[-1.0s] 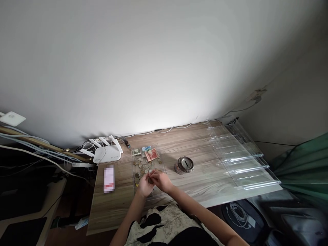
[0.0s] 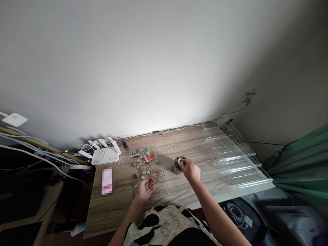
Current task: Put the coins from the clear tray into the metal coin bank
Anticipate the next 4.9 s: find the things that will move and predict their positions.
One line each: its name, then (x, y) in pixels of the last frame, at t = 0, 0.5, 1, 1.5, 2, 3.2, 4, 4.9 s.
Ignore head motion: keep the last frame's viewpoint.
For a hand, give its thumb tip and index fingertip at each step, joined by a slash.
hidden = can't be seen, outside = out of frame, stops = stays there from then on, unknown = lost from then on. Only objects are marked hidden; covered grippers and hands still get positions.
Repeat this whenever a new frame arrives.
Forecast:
handful of coins: (148, 185) (150, 187) (151, 187) (151, 190) (153, 190) (149, 190) (147, 189) (150, 186)
left hand: (149, 179)/(151, 178) (154, 179)/(153, 182) (152, 178)/(153, 181) (154, 180)/(154, 181) (156, 180)/(157, 182) (152, 177)/(153, 184) (148, 181)/(149, 180) (152, 180)/(151, 174)
right hand: (182, 162)/(181, 164) (184, 164)/(184, 166) (157, 181)/(155, 179) (156, 184)/(153, 182) (160, 180)/(160, 181) (153, 181)/(151, 181) (184, 163)/(183, 163) (156, 179)/(154, 178)

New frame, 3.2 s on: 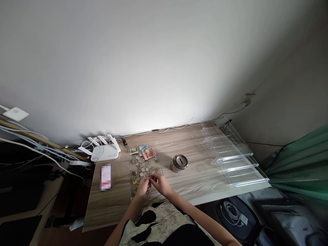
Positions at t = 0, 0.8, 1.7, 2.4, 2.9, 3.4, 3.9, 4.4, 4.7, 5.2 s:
left hand: (151, 174)/(151, 180) (147, 178)/(147, 177) (150, 177)/(150, 171) (146, 177)/(145, 172) (144, 174)/(148, 171) (144, 174)/(150, 174) (136, 173)/(137, 173) (145, 163)/(140, 157) (150, 169)/(145, 163) (146, 169)/(145, 171)
right hand: (151, 178)/(149, 178) (183, 161)/(181, 161) (155, 176)/(153, 174) (183, 162)/(182, 162) (173, 162)/(171, 159) (158, 172)/(157, 173) (182, 160)/(180, 162) (174, 167)/(170, 165) (164, 179)/(159, 180) (161, 179)/(157, 179)

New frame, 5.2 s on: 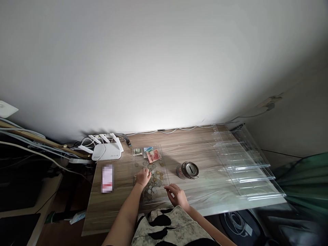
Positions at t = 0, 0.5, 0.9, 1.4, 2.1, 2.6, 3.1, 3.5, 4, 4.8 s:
handful of coins: (146, 174) (144, 173) (147, 180) (146, 180) (150, 185) (151, 189) (154, 191) (157, 193) (152, 191) (155, 194)
small coin: hidden hidden hidden (152, 184) (179, 169) (191, 168) hidden hidden hidden hidden
silver coin: hidden hidden hidden hidden hidden hidden hidden (162, 185) (193, 169) hidden
left hand: (150, 173)/(149, 175) (149, 168)/(146, 173) (148, 170)/(149, 173) (146, 173)/(147, 172) (151, 178)/(150, 178) (152, 177)/(151, 184) (158, 182)/(156, 185) (163, 184)/(161, 190) (155, 185)/(155, 184) (160, 185)/(159, 190)
right hand: (168, 189)/(163, 189) (167, 190)/(162, 189) (163, 187)/(159, 186) (152, 187)/(151, 180) (180, 172)/(177, 169) (193, 171)/(190, 170) (178, 176)/(174, 175) (161, 187)/(162, 189) (194, 171)/(192, 170) (171, 179)/(169, 180)

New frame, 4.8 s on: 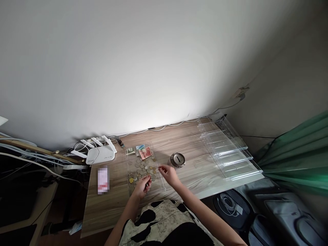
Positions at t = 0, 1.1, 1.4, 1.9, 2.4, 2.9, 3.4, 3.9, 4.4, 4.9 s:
silver coin: hidden hidden hidden (154, 177) (180, 157) hidden hidden hidden hidden hidden
silver coin: hidden hidden hidden hidden hidden hidden (151, 178) (179, 158) hidden hidden
right hand: (160, 168)/(159, 170) (179, 159)/(179, 160) (158, 171)/(157, 172) (154, 178)/(153, 180) (182, 158)/(180, 159) (180, 159)/(179, 158) (151, 177)/(152, 180) (181, 159)/(181, 160) (179, 158)/(178, 158) (149, 181)/(149, 182)

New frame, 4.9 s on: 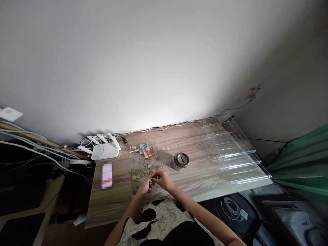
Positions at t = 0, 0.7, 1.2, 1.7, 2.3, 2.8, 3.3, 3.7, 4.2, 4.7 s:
silver coin: (151, 177) (177, 158) (181, 158) hidden hidden hidden hidden hidden hidden hidden
silver coin: hidden hidden hidden hidden hidden (152, 175) (177, 158) (182, 158) hidden hidden
silver coin: hidden hidden hidden hidden hidden hidden hidden hidden (153, 176) (178, 159)
right hand: (152, 180)/(152, 180) (172, 162)/(172, 162) (183, 158)/(182, 159) (151, 172)/(152, 174) (184, 160)/(182, 159) (161, 168)/(159, 170) (175, 160)/(174, 160) (183, 159)/(182, 160) (153, 175)/(152, 176) (179, 160)/(178, 160)

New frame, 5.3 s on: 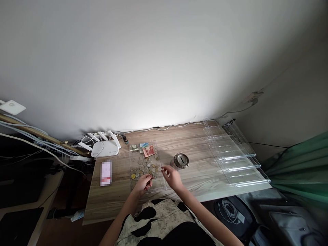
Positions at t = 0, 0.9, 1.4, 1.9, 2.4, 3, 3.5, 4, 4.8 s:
small coin: hidden hidden hidden (155, 178) (185, 159) hidden hidden hidden hidden
brass coin: hidden hidden hidden hidden hidden (155, 175) (168, 165) (182, 159) hidden
right hand: (164, 170)/(162, 169) (183, 160)/(182, 160) (152, 176)/(150, 176) (157, 177)/(156, 179) (187, 160)/(185, 160) (158, 174)/(157, 173) (170, 163)/(168, 166) (183, 161)/(183, 162) (154, 176)/(152, 177)

